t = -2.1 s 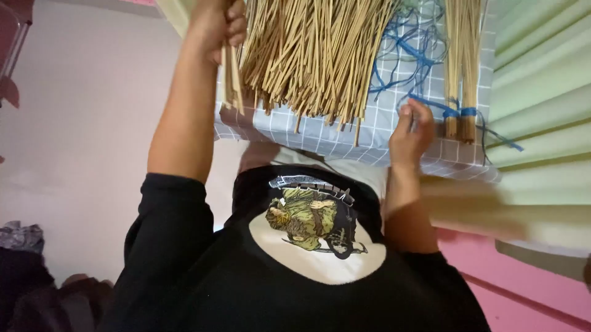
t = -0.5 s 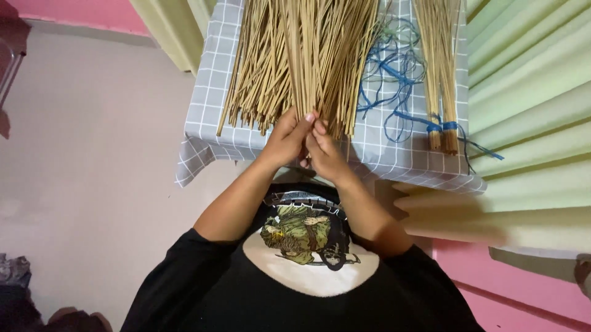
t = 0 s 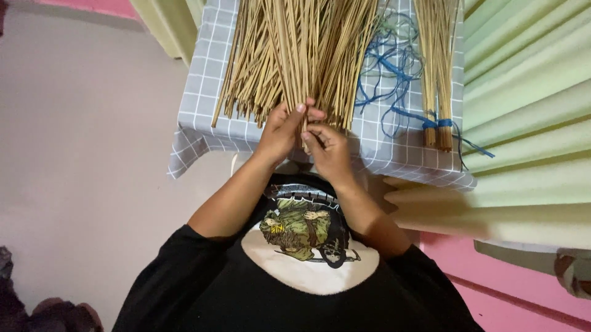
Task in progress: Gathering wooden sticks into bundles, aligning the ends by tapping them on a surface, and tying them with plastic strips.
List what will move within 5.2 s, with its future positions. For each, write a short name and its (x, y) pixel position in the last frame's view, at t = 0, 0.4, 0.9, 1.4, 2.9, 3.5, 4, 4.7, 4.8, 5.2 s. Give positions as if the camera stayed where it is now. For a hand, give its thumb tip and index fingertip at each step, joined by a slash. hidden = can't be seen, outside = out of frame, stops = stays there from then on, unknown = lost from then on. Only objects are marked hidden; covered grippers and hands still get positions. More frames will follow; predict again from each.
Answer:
handful of thin wooden sticks: (295, 55) (296, 67) (291, 69) (288, 68) (273, 72) (338, 64) (305, 51) (342, 51) (360, 61) (349, 54)
bundle of thin wooden sticks: hidden hidden hidden (356, 121) (429, 115) (391, 92) (402, 90) (405, 71) (409, 70) (424, 76)
left hand: (300, 105)/(310, 102) (298, 108)/(307, 105) (294, 108)/(301, 109) (290, 110)/(299, 119) (288, 119)/(295, 120) (315, 132)/(318, 131) (300, 122)/(304, 126) (313, 130)/(316, 145) (318, 137)/(317, 152) (317, 132)/(321, 148)
right hand: (307, 134)/(306, 129) (306, 136)/(303, 133) (308, 139)/(307, 132) (339, 134)/(349, 109) (438, 91)/(429, 106) (332, 120)/(331, 110) (369, 108)/(356, 108) (333, 124)/(329, 118) (328, 125)/(322, 125) (324, 122)/(319, 126)

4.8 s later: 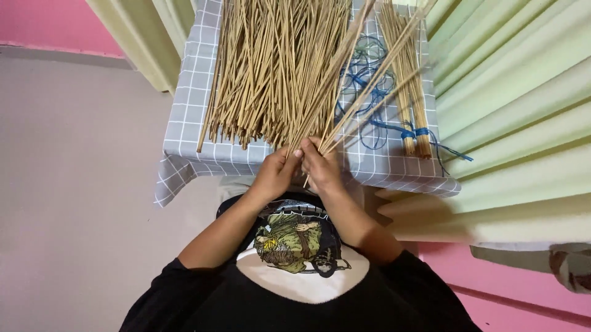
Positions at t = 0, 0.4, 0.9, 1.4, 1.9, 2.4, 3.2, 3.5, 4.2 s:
handful of thin wooden sticks: (331, 78) (320, 73) (297, 72) (296, 87) (309, 90) (312, 90) (291, 93) (314, 85) (306, 93)
bundle of thin wooden sticks: (377, 83) (391, 87) (409, 108) (349, 100) (367, 92) (361, 88) (374, 96) (375, 88) (384, 90)
left hand: (299, 152)/(299, 166) (297, 147)/(302, 161) (286, 145)/(292, 163) (292, 145)/(297, 163) (296, 149)/(299, 166) (297, 151)/(303, 167) (297, 148)/(303, 165) (300, 153)/(304, 171) (295, 153)/(298, 171)
right hand: (308, 139)/(303, 140) (303, 137)/(300, 141) (339, 132)/(327, 137) (310, 135)/(305, 135) (303, 135)/(304, 133) (312, 136)/(310, 139) (329, 126)/(315, 132) (313, 129)/(309, 133) (325, 127)/(311, 124)

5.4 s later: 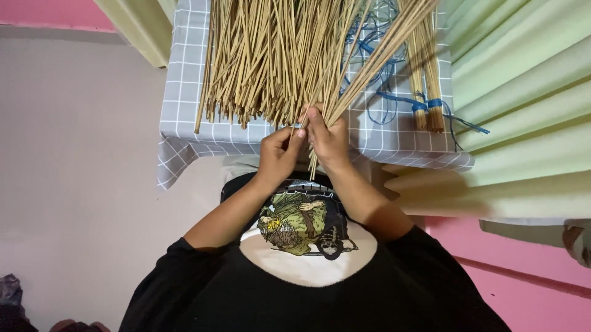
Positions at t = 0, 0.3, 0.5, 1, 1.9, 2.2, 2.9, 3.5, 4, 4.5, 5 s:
handful of thin wooden sticks: (319, 69) (299, 70) (337, 75) hidden hidden hidden hidden hidden hidden hidden hidden
bundle of thin wooden sticks: (380, 57) (381, 58) (383, 61) (374, 59) (450, 55) (449, 52) (441, 50) (431, 51) (430, 55) (441, 60) (411, 64)
small handful of wooden sticks: hidden hidden hidden hidden hidden (209, 52) (212, 48) (205, 38) (200, 37) (167, 49) (186, 110)
left hand: (302, 131)/(304, 144) (290, 124)/(298, 133) (305, 131)/(307, 146) (305, 147)/(305, 166) (192, 66)/(193, 63) (206, 39)/(197, 51) (214, 43)/(204, 52) (213, 47)/(210, 53) (205, 42)/(206, 48) (159, 1)/(158, 26) (212, 144)/(225, 165)
right hand: (312, 107)/(305, 110) (327, 101)/(317, 102) (318, 103)/(315, 108) (314, 117)/(307, 122) (388, 78)/(385, 93) (374, 88)/(375, 98) (376, 87)/(368, 109) (375, 90)/(366, 112) (375, 91)/(367, 108) (381, 91)/(373, 100) (360, 93)/(354, 115)

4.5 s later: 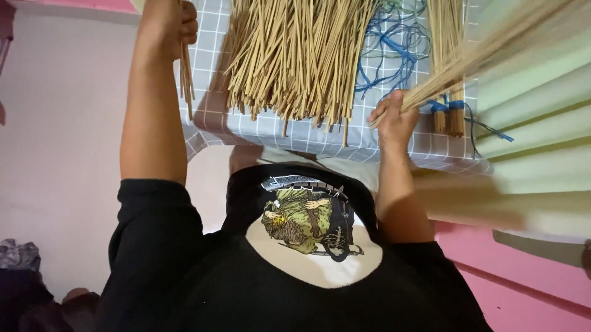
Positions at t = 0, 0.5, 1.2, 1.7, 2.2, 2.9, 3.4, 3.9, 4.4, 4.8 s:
bundle of thin wooden sticks: (466, 60) (433, 62) (406, 70) (399, 66) (424, 67) (408, 67) (419, 64) (451, 64) (447, 51) (444, 40)
small handful of wooden sticks: (183, 32) (198, 97) (294, 65) (342, 73) (313, 65) (355, 69) (322, 75) hidden hidden hidden
left hand: outside/(175, 8) (223, 133)/(235, 155) (293, 103)/(302, 118) (326, 122)/(326, 134) (307, 117)/(320, 130) (323, 133)/(326, 156) (312, 129)/(315, 151) (311, 136)/(309, 143) (228, 85)/(228, 100) (233, 34)/(229, 43)
right hand: (399, 89)/(390, 98) (377, 90)/(369, 113) (346, 105)/(369, 83) (334, 109)/(332, 110) (359, 97)/(349, 105) (337, 107)/(333, 105) (354, 98)/(339, 100) (385, 83)/(370, 84) (385, 85)/(382, 92) (388, 84)/(382, 93)

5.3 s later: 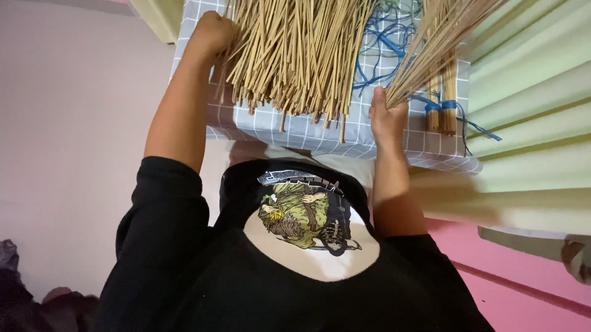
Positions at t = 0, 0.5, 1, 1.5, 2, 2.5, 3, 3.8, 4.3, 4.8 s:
bundle of thin wooden sticks: (432, 48) (430, 54) (427, 56) (426, 61) (423, 63) (437, 57) (413, 69) (401, 63) (425, 72) (412, 68)
small handful of wooden sticks: (228, 32) (226, 26) (222, 20) (201, 18) (156, 2) (229, 29) (342, 72) (333, 78) (304, 69) (308, 74)
left hand: (229, 28)/(230, 32) (227, 12)/(222, 30) (220, 37)/(225, 46) (205, 24)/(201, 46) (157, 7)/(155, 21) (237, 45)/(240, 58) (323, 115)/(328, 131) (313, 131)/(319, 144) (300, 114)/(306, 130) (309, 116)/(320, 133)
right hand: (379, 87)/(377, 103) (380, 89)/(377, 103) (380, 92)/(376, 102) (381, 90)/(376, 105) (379, 90)/(374, 105) (388, 89)/(380, 89) (343, 94)/(335, 111) (334, 105)/(323, 118) (359, 98)/(352, 100) (339, 97)/(325, 102)

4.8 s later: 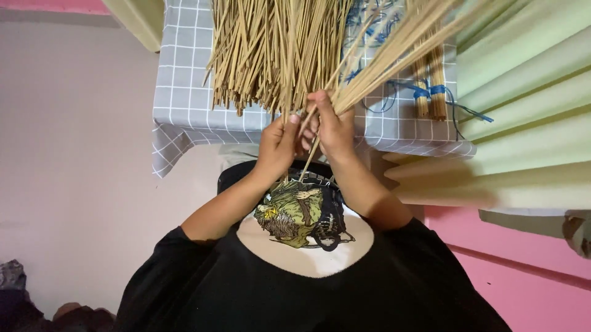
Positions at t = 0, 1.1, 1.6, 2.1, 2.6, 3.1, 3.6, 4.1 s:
bundle of thin wooden sticks: (392, 53) (454, 54) (445, 47) (463, 33) (396, 56) (381, 61) (376, 72) (394, 73)
small handful of wooden sticks: (290, 69) (230, 74) (257, 71) (267, 66) (322, 71) (303, 65) (324, 86) (280, 85)
left hand: (295, 111)/(308, 127) (248, 112)/(261, 125) (266, 111)/(276, 120) (276, 111)/(286, 105) (308, 115)/(313, 120) (293, 109)/(305, 118) (308, 117)/(306, 134) (283, 103)/(296, 115)
right hand: (323, 89)/(310, 96) (376, 74)/(381, 70) (381, 71)/(379, 74) (413, 57)/(403, 65) (326, 97)/(334, 93) (326, 96)/(322, 87) (316, 101)/(317, 95) (362, 83)/(347, 96)

